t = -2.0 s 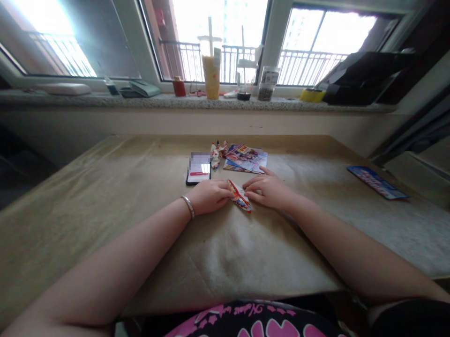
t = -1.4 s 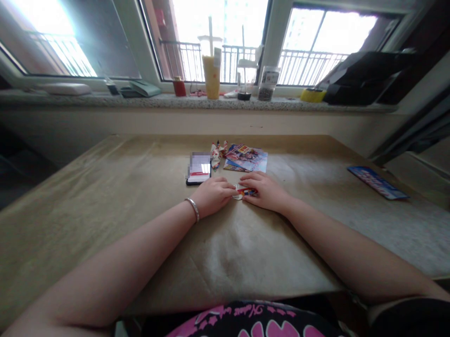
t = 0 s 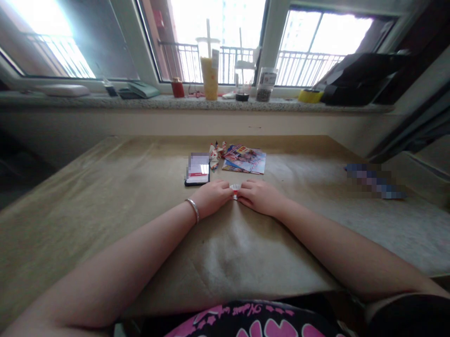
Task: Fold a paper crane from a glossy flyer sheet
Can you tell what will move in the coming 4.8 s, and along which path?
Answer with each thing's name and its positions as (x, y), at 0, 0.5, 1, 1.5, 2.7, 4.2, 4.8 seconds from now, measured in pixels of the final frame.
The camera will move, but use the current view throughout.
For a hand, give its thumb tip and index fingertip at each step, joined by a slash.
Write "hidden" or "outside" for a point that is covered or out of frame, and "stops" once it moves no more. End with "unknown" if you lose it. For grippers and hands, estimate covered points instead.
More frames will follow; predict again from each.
right hand: (238, 199)/(237, 198) (239, 196)/(239, 199) (239, 197)/(240, 199) (239, 193)/(242, 196) (242, 194)/(240, 195) (244, 195)/(241, 196) (248, 195)/(243, 198)

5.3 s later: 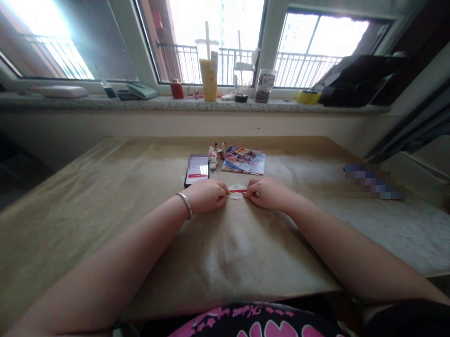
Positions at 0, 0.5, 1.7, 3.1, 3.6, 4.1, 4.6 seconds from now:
left hand: (225, 198)/(226, 202) (228, 197)/(227, 199) (226, 198)/(225, 200) (230, 196)/(233, 194) (235, 207)/(234, 197) (232, 196)/(229, 197) (231, 196)/(228, 196)
right hand: (250, 196)/(245, 199) (251, 197)/(248, 200) (253, 197)/(250, 200) (245, 192)/(237, 191) (239, 201)/(239, 197) stops

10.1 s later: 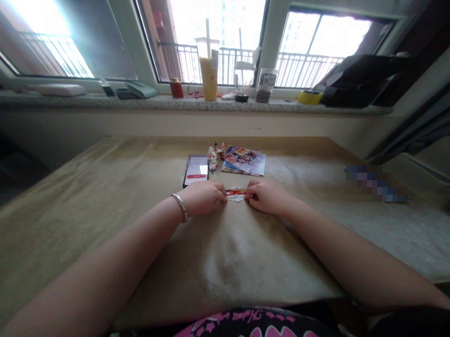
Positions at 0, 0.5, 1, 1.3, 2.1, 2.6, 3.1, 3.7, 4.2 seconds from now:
left hand: (217, 199)/(227, 203) (218, 199)/(225, 202) (219, 199)/(223, 202) (225, 199)/(229, 197) (224, 201)/(230, 203) (224, 202)/(230, 203) (227, 200)/(235, 199) stops
right hand: (250, 198)/(247, 201) (250, 198)/(247, 201) (250, 196)/(246, 198) (245, 196)/(242, 195) (241, 198)/(241, 199) (239, 194)/(243, 197) (240, 195)/(242, 197) stops

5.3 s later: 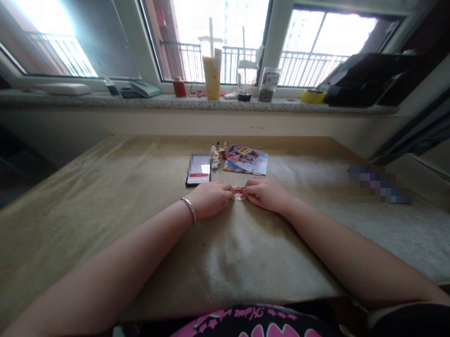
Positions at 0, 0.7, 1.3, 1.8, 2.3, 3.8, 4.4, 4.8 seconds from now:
left hand: (225, 200)/(234, 201) (223, 199)/(228, 203) (224, 197)/(227, 198) (230, 195)/(236, 180) (231, 195)/(240, 177) (230, 196)/(232, 199) stops
right hand: (247, 196)/(242, 199) (254, 196)/(250, 200) (245, 194)/(240, 187) (244, 194)/(244, 187) (241, 191)/(238, 183) (243, 199)/(240, 202) stops

